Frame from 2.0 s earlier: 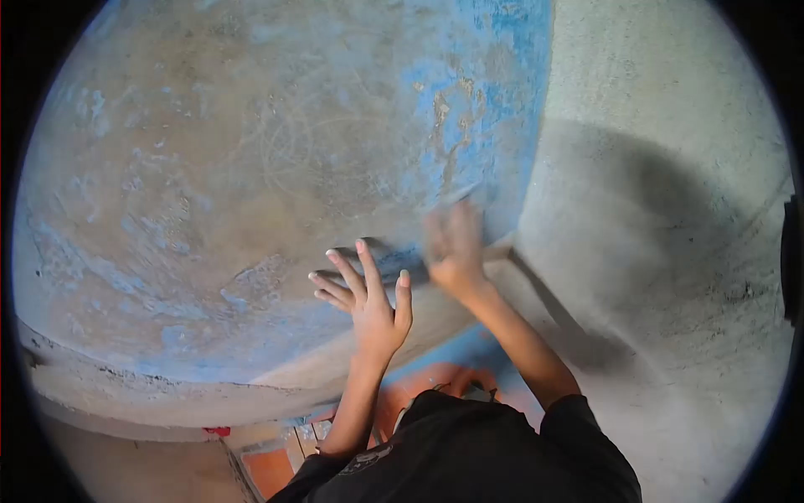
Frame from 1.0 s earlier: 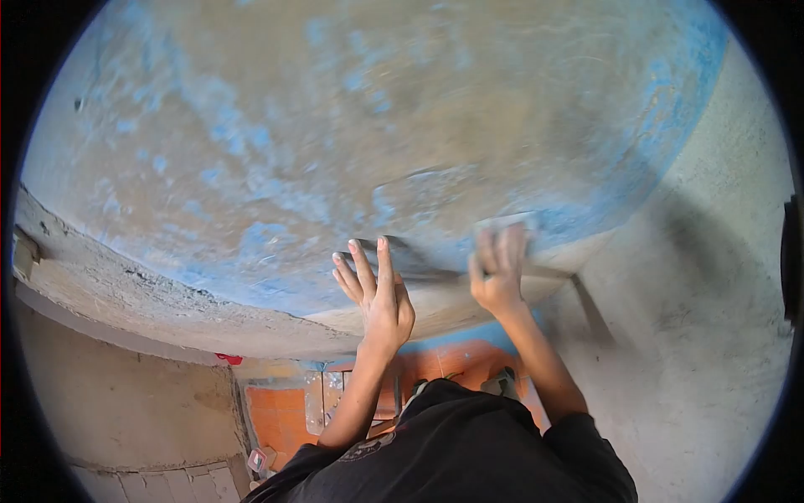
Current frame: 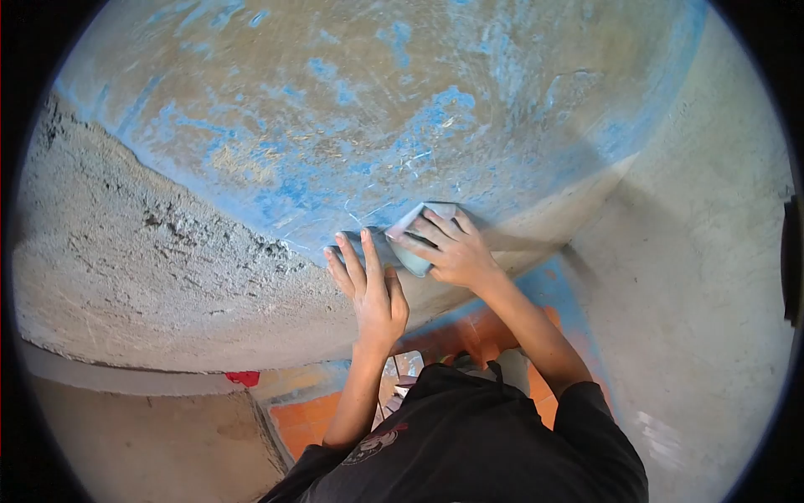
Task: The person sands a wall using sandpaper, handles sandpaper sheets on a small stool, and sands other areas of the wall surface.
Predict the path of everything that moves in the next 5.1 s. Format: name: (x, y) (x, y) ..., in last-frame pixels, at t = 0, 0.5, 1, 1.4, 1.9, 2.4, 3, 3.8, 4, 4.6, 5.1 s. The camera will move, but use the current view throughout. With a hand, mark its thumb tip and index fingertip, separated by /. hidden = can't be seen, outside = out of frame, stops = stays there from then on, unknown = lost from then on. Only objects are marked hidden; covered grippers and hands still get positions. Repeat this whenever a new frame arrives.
folded light blue sandpaper: (421, 234) (525, 213) (493, 208) (612, 152) (642, 86) (602, 76) (605, 67) (592, 129) (545, 83) (514, 155) (490, 184)
left hand: (387, 272)/(365, 234) (422, 263)/(395, 222) (465, 241)/(444, 194) (516, 208)/(496, 162) (610, 149)/(590, 109) (645, 133)/(628, 86) (636, 96)/(601, 51) (596, 127)/(583, 120) (568, 94)/(555, 81) (542, 170)/(502, 153) (517, 173)/(464, 176)
right hand: (433, 243)/(421, 210) (474, 219)/(501, 195) (482, 230)/(485, 199) (564, 165)/(584, 138) (630, 113)/(637, 82) (604, 105)/(603, 63) (636, 133)/(627, 114) (658, 84)/(646, 76) (660, 84)/(648, 75) (624, 87)/(607, 68) (588, 87)/(575, 67)

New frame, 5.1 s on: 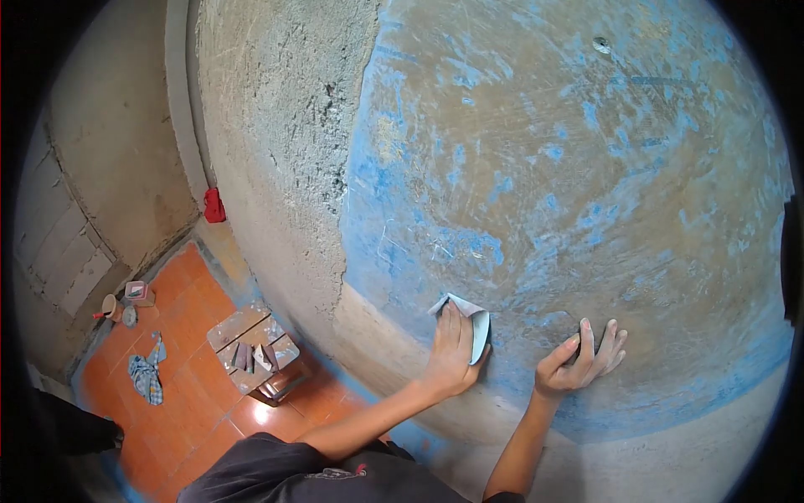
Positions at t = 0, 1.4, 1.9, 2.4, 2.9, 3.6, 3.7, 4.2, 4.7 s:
folded light blue sandpaper: (462, 323) (544, 375) (544, 353) (465, 285) (413, 235) (443, 324) (448, 289) (493, 277) (533, 307)
left hand: (483, 340)/(457, 300) (559, 398)/(542, 367) (558, 377)/(542, 343) (490, 312)/(459, 276) (441, 265)/(406, 222) (462, 345)/(440, 302) (469, 322)/(445, 274) (527, 309)/(491, 260) (559, 337)/(530, 297)
right hand: (578, 342)/(587, 322) (612, 384)/(621, 362) (612, 385)/(618, 362) (574, 363)/(587, 340) (503, 313)/(520, 286) (500, 313)/(512, 287) (507, 322)/(523, 298) (600, 368)/(622, 351) (603, 384)/(620, 366)

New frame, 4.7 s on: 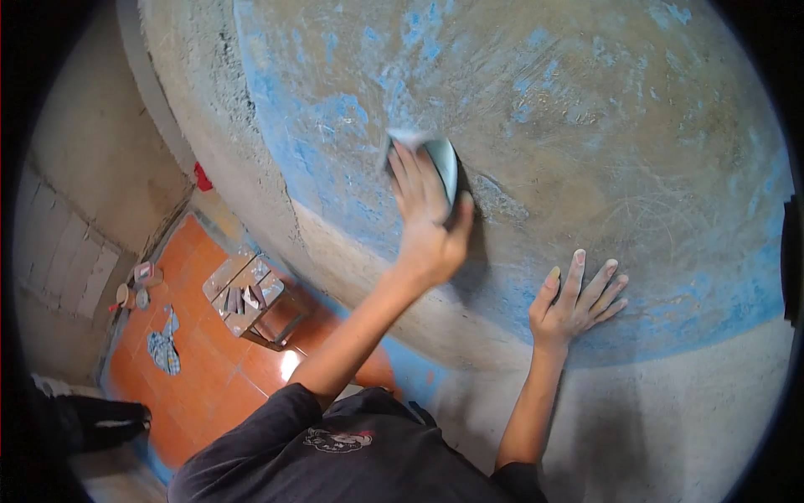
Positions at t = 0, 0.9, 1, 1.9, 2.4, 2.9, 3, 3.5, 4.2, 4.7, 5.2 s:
folded light blue sandpaper: (425, 166) (392, 184) (450, 248) (401, 241) (332, 178) (288, 123) (293, 125) (333, 195) (309, 157) (381, 202) (436, 261)
left hand: (474, 203)/(416, 155) (453, 221)/(403, 187) (478, 278)/(441, 241) (424, 264)/(394, 229) (351, 200)/(328, 167) (307, 145)/(285, 114) (313, 144)/(290, 115) (348, 215)/(331, 184) (350, 173)/(316, 156) (425, 231)/(381, 200) (457, 283)/(428, 246)
right hand: (558, 274)/(578, 249) (555, 286)/(566, 259) (556, 287)/(567, 259) (514, 256)/(536, 232) (393, 178)/(414, 149) (359, 169)/(374, 139) (356, 173)/(370, 143) (354, 181)/(363, 152) (478, 238)/(494, 208) (517, 273)/(528, 246) (514, 275)/(522, 247)

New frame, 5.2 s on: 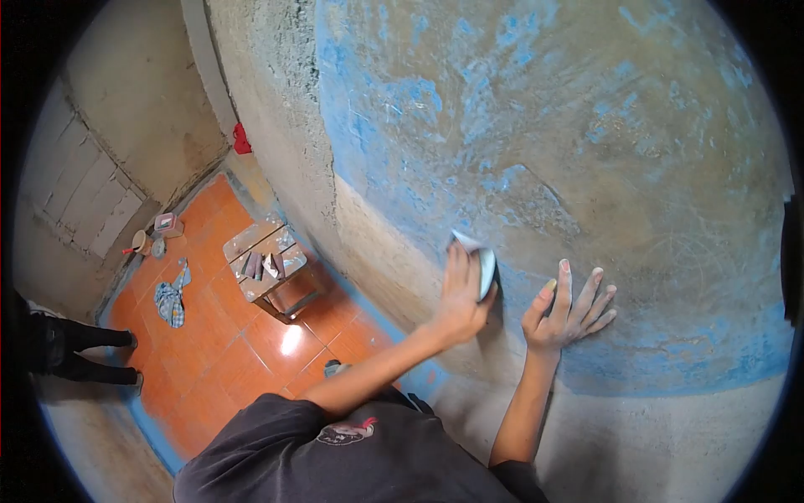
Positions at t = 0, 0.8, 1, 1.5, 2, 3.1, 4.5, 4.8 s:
folded light blue sandpaper: (474, 262) (393, 156) (399, 187) (399, 142) (420, 167) (420, 228) (545, 332) (628, 364)
left hand: (490, 288)/(469, 246) (416, 178)/(387, 144) (399, 218)/(398, 176) (395, 175)/(398, 130) (383, 214)/(432, 163) (381, 171)/(409, 147) (526, 275)/(562, 236) (544, 290)/(576, 249)
right hand: (551, 289)/(563, 263) (484, 215)/(509, 191) (436, 184)/(457, 160) (396, 204)/(406, 177) (407, 226)/(425, 200) (401, 205)/(432, 226) (521, 312)/(555, 322) (607, 338)/(642, 348)

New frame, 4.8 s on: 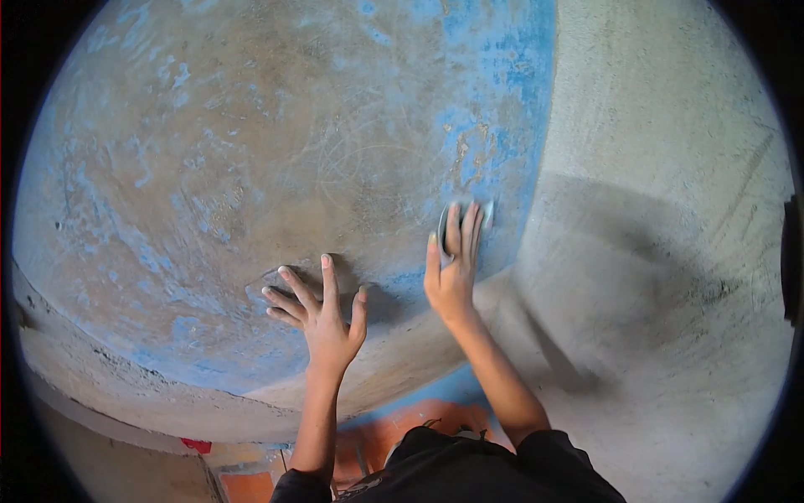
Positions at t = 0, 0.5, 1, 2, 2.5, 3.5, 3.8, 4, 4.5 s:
folded light blue sandpaper: (465, 226) (441, 247) (378, 306) (221, 341) (275, 337) (438, 287) (490, 220) (406, 255) (384, 163)
left hand: (360, 294)/(328, 259) (340, 304)/(314, 272) (262, 338)/(242, 314) (198, 386)/(175, 362) (205, 384)/(181, 359) (343, 315)/(323, 278) (372, 290)/(353, 256) (369, 287)/(350, 256) (284, 313)/(252, 287)
right hand: (429, 244)/(453, 207) (410, 267)/(422, 230) (355, 316)/(378, 286) (229, 362)/(200, 334) (254, 342)/(272, 319) (409, 289)/(441, 269) (453, 234)/(479, 205) (406, 285)/(381, 255) (351, 216)/(322, 170)

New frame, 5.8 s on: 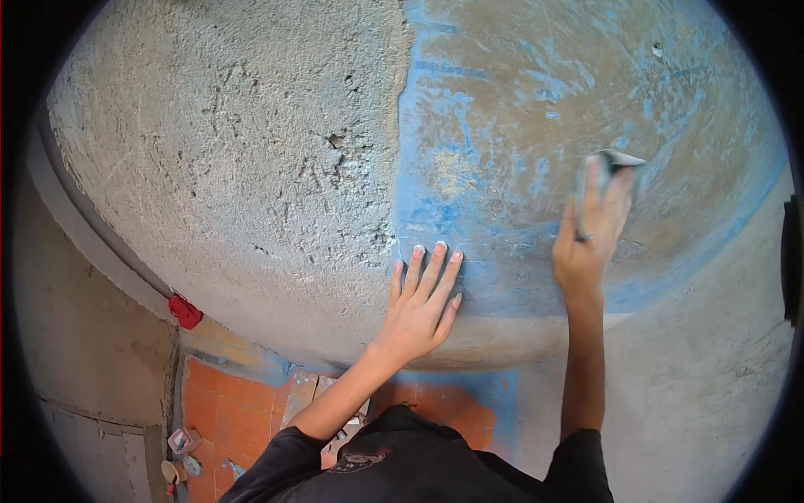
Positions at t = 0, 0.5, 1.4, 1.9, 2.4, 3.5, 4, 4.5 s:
folded light blue sandpaper: (605, 185) (534, 269) (633, 288) (679, 267) (697, 242) (671, 80) (609, 58) (483, 188)
left hand: (453, 302)/(454, 258) (447, 298)/(450, 257) (553, 290)/(561, 254) (622, 288)/(630, 257) (646, 266)/(660, 245) (536, 200)/(539, 142) (509, 237)/(510, 186) (489, 283)/(489, 239)
right hand: (555, 216)/(568, 168) (492, 275)/(521, 249) (561, 302)/(574, 277) (658, 273)/(675, 253) (681, 258)/(699, 233) (658, 125)/(662, 69) (607, 113)/(587, 44) (526, 199)/(470, 173)

